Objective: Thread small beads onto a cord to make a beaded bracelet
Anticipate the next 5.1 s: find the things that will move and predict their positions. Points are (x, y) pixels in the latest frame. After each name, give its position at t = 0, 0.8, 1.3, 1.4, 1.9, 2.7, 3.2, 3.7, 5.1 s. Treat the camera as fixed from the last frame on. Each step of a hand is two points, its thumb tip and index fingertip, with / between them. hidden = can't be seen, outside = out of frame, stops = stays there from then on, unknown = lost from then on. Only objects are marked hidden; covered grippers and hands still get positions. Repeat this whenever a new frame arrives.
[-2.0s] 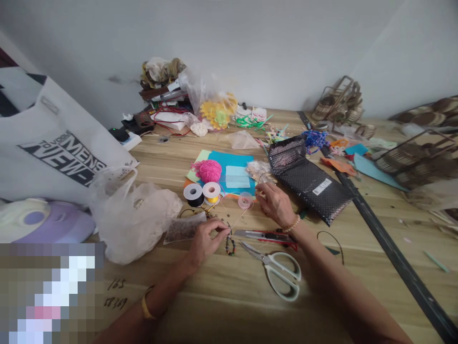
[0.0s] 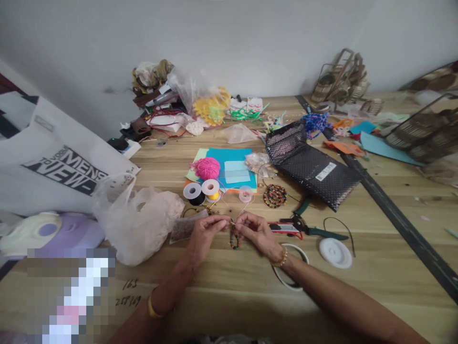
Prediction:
left hand: (226, 223)/(229, 220) (231, 226)/(231, 224) (230, 226)/(230, 223) (230, 226)/(231, 224) (230, 227)/(231, 224) (233, 229)/(231, 228) (230, 225)/(231, 227) (232, 227)/(232, 228) (224, 222)/(225, 228)

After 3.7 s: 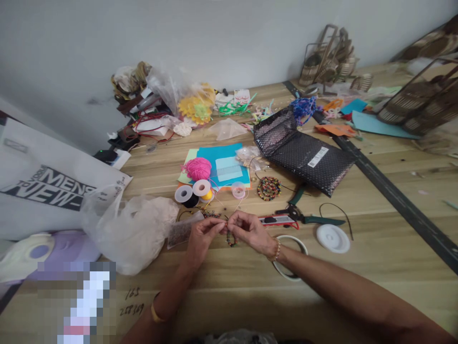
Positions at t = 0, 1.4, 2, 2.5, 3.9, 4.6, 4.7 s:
left hand: (225, 226)/(226, 227) (215, 222)/(217, 228) (221, 226)/(222, 229) (207, 217)/(210, 217) (219, 223)/(218, 226) (223, 225)/(222, 227) (223, 225)/(222, 227)
right hand: (228, 226)/(230, 231) (229, 226)/(230, 221) (227, 228)/(230, 228) (233, 215)/(237, 219) (230, 227)/(233, 230) stops

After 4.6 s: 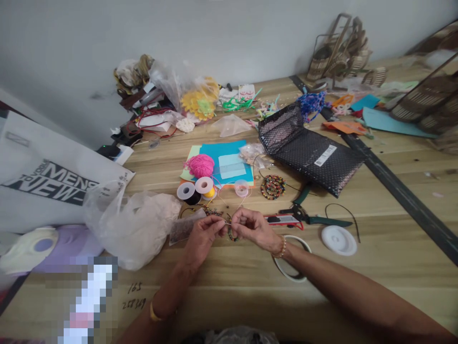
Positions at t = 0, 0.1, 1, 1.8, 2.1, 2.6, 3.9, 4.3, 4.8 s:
left hand: (225, 223)/(224, 225) (226, 223)/(225, 226) (228, 225)/(228, 228) (226, 224)/(224, 231) (228, 227)/(225, 235) (227, 224)/(226, 230) (227, 238)/(228, 245) (233, 243)/(234, 246) (215, 227)/(217, 230)
right hand: (233, 226)/(236, 229) (233, 226)/(236, 229) (231, 227)/(234, 230) (230, 226)/(233, 227) (233, 223)/(231, 222) (230, 228)/(231, 228) (233, 215)/(237, 219) (233, 215)/(236, 220) (231, 221)/(234, 225)

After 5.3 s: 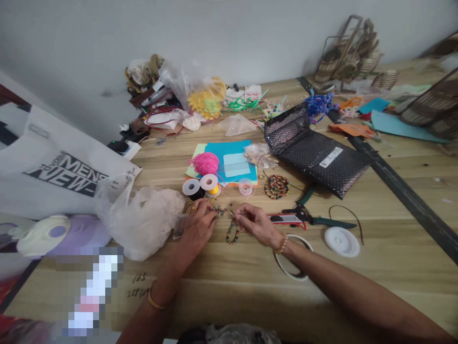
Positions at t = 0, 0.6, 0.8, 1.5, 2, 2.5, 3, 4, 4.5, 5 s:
left hand: (216, 217)/(219, 219) (218, 217)/(220, 220) (220, 214)/(221, 216) (227, 220)/(228, 219) (229, 221)/(229, 221) (232, 225)/(231, 224) (230, 223)/(228, 229) (231, 224)/(230, 227) (219, 214)/(220, 216) (214, 218)/(216, 220)
right hand: (235, 216)/(238, 220) (235, 215)/(238, 219) (234, 216)/(237, 220) (235, 223)/(237, 226) (235, 222)/(237, 227) (233, 222)/(236, 226) (233, 222)/(236, 224) (232, 227)/(233, 224) (234, 221)/(237, 223) (234, 221)/(238, 223)

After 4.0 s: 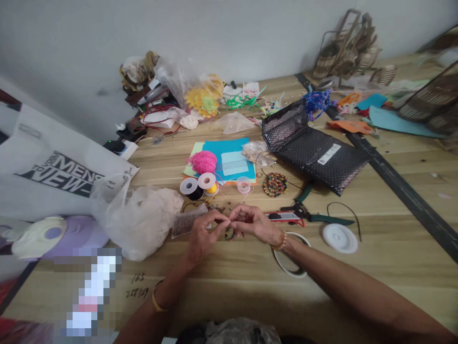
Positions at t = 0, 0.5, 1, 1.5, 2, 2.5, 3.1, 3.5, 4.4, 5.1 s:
left hand: (229, 223)/(228, 226) (217, 213)/(218, 214) (213, 217)/(214, 219) (215, 217)/(217, 221) (226, 218)/(227, 221) (226, 216)/(227, 221) (228, 219)/(227, 219) (228, 220)/(228, 220) (229, 220)/(228, 225) (229, 220)/(229, 226)
right hand: (230, 226)/(232, 223) (231, 220)/(235, 222) (232, 220)/(236, 222) (234, 215)/(237, 218) (234, 221)/(236, 223) (233, 222)/(235, 224) (232, 222)/(235, 225) stops

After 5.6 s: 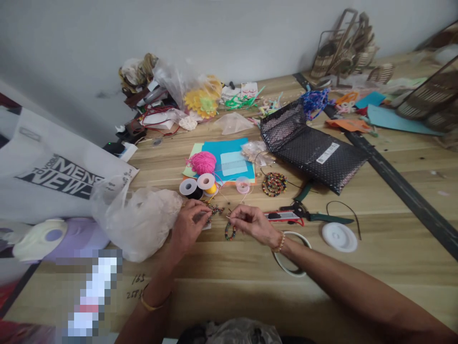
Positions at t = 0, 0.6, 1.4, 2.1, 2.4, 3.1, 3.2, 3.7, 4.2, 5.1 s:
small clear bag of beads: (197, 219) (197, 219) (200, 220) (199, 217) (201, 218) (201, 220) (200, 220) (199, 221) (181, 228) (181, 228)
left hand: (210, 212)/(212, 214) (211, 219)/(212, 220) (206, 222)/(207, 209) (203, 221)/(203, 214) (207, 222)/(209, 214) (205, 223)/(205, 221) (205, 223)/(205, 222) (209, 222)/(213, 208) (225, 221)/(229, 220) (226, 218)/(227, 221)

